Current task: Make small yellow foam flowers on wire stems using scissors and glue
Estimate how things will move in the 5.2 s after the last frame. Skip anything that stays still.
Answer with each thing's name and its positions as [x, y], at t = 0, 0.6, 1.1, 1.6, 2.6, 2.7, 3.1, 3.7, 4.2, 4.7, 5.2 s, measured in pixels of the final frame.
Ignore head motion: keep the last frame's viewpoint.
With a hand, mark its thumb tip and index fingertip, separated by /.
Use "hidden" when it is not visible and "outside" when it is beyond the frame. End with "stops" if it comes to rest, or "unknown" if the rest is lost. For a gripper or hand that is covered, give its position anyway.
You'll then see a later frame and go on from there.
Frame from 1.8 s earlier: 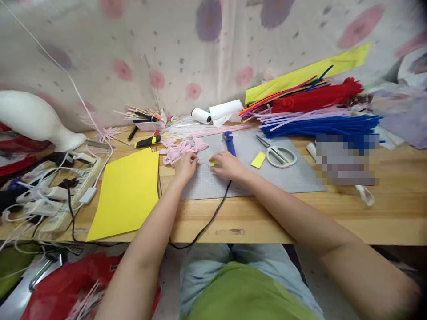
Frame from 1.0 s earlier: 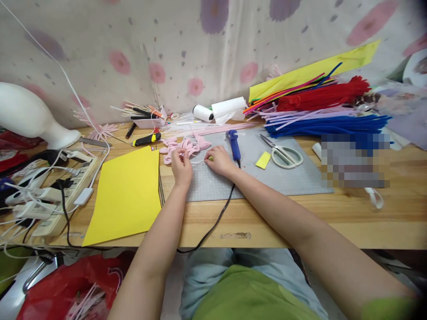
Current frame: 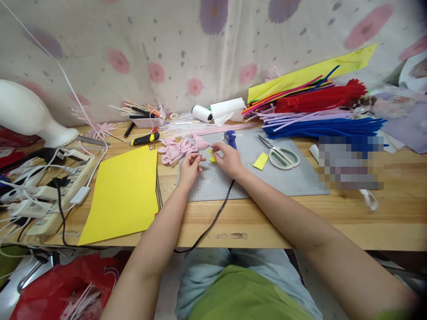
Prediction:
small pale yellow foam piece: [210, 152] [218, 163] [218, 163] [217, 165] [213, 157] [213, 157] [214, 157] [214, 155] stops
left hand: [202, 155]/[201, 156] [216, 162]/[213, 164] [215, 163]/[212, 165] [215, 162]/[212, 165] [219, 163]/[214, 167] [218, 162]/[213, 167] [219, 163]/[213, 168] [216, 161]/[207, 158] [215, 159]/[215, 159] stops
right hand: [215, 153]/[209, 148] [221, 162]/[219, 154] [219, 162]/[218, 159] [221, 163]/[217, 158] [216, 162]/[219, 156] [216, 162]/[219, 156] [216, 163]/[219, 155] [217, 160]/[221, 152] [218, 159]/[223, 151] [212, 160]/[214, 151] [212, 159]/[215, 158]

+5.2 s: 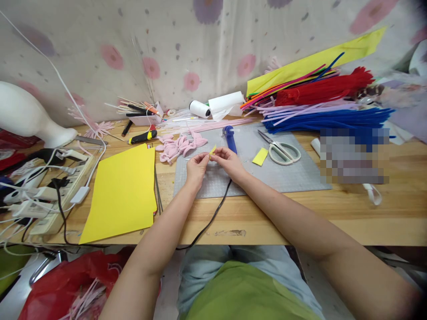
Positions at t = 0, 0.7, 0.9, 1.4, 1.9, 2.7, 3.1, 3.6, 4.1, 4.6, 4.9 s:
white-handled scissors: [280, 150] [280, 150] [280, 150] [277, 149] [288, 137] [228, 158] [224, 158] [223, 157] [297, 113] [272, 143] [272, 141]
small pale yellow foam piece: [213, 150] [215, 149] [212, 150] [208, 149] [206, 148] [197, 144] [201, 146] [201, 144] [199, 148] stops
left hand: [210, 154]/[210, 155] [212, 155]/[212, 156] [210, 156]/[209, 156] [207, 154]/[205, 155] [205, 153]/[203, 154] [200, 152]/[197, 152] [202, 153]/[199, 155] [203, 153]/[200, 154] [201, 153]/[199, 158] [203, 154]/[200, 162] [204, 152]/[202, 163]
right hand: [210, 156]/[213, 155] [211, 154]/[215, 156] [216, 154]/[220, 152] [279, 153]/[284, 149] [285, 145]/[292, 143] [224, 170]/[233, 159] [219, 169]/[228, 158] [218, 166]/[230, 158] [285, 117]/[289, 121] [271, 148]/[280, 147] [271, 143]/[278, 136]

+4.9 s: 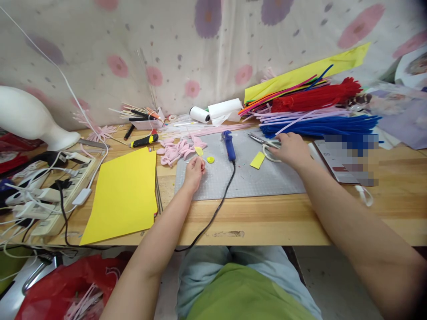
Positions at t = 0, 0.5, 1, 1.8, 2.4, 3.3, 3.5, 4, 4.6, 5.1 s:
left hand: [203, 155]/[202, 165] [212, 161]/[212, 162] [212, 161]/[209, 163] [211, 156]/[210, 168] [214, 162]/[212, 160] [212, 157]/[212, 161] [211, 157]/[211, 161] [213, 158]/[209, 166] stops
right hand: [268, 147]/[275, 140] [213, 163]/[202, 159] [213, 162]/[213, 163] [214, 162]/[216, 165] [214, 161]/[216, 163] stops

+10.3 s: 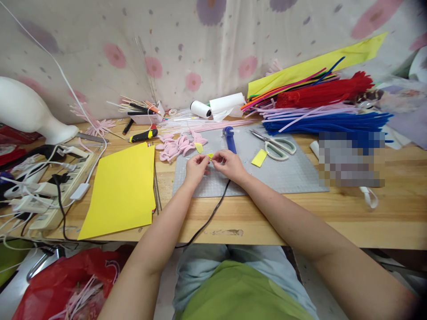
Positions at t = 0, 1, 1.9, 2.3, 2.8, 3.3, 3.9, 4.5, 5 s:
thin dark wire stem: [155, 187] [155, 187] [155, 187] [155, 187] [155, 187] [155, 187] [155, 187] [155, 187] [154, 204]
left hand: [210, 157]/[210, 159] [213, 158]/[211, 157] [213, 156]/[214, 154] [212, 155]/[213, 154] [210, 155]/[211, 154] [211, 157]/[212, 157] [213, 159]/[213, 157] [210, 156]/[212, 155] [160, 156]/[159, 159]
right hand: [213, 161]/[213, 162] [214, 157]/[214, 159] [215, 155]/[213, 157] [215, 155]/[215, 157] [213, 156]/[212, 155] [213, 157]/[211, 156] [216, 156]/[213, 156] [215, 156]/[212, 155] [218, 154]/[216, 152]

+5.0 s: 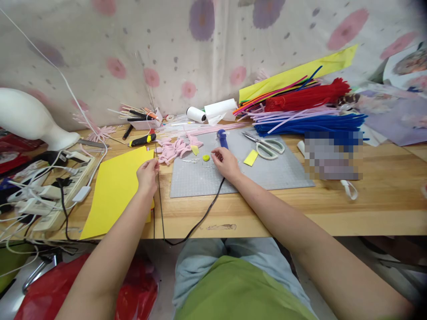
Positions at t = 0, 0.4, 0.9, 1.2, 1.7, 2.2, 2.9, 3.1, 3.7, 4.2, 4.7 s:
blue hot glue gun: [223, 140] [223, 140] [223, 140] [223, 140] [234, 133] [227, 152] [226, 152] [226, 152] [229, 148] [230, 141] [228, 142]
thin dark wire stem: [153, 203] [152, 196] [148, 200] [148, 194] stops
left hand: [159, 159]/[157, 161] [153, 163]/[152, 163] [156, 165]/[156, 165] [161, 160]/[161, 160] [207, 153]/[208, 154] [203, 152]/[204, 154] [203, 153]/[205, 154] [203, 153]/[205, 154] [203, 154]/[205, 155] [201, 152]/[202, 154] [195, 151]/[196, 153]
right hand: [213, 156]/[211, 154] [213, 156]/[210, 154] [214, 156]/[212, 154] [226, 142]/[233, 136] [226, 141]/[226, 140] [221, 158]/[224, 163] [220, 159]/[223, 161] [221, 159]/[222, 161] [224, 156]/[224, 161] [225, 146]/[232, 147] [220, 165]/[223, 165]

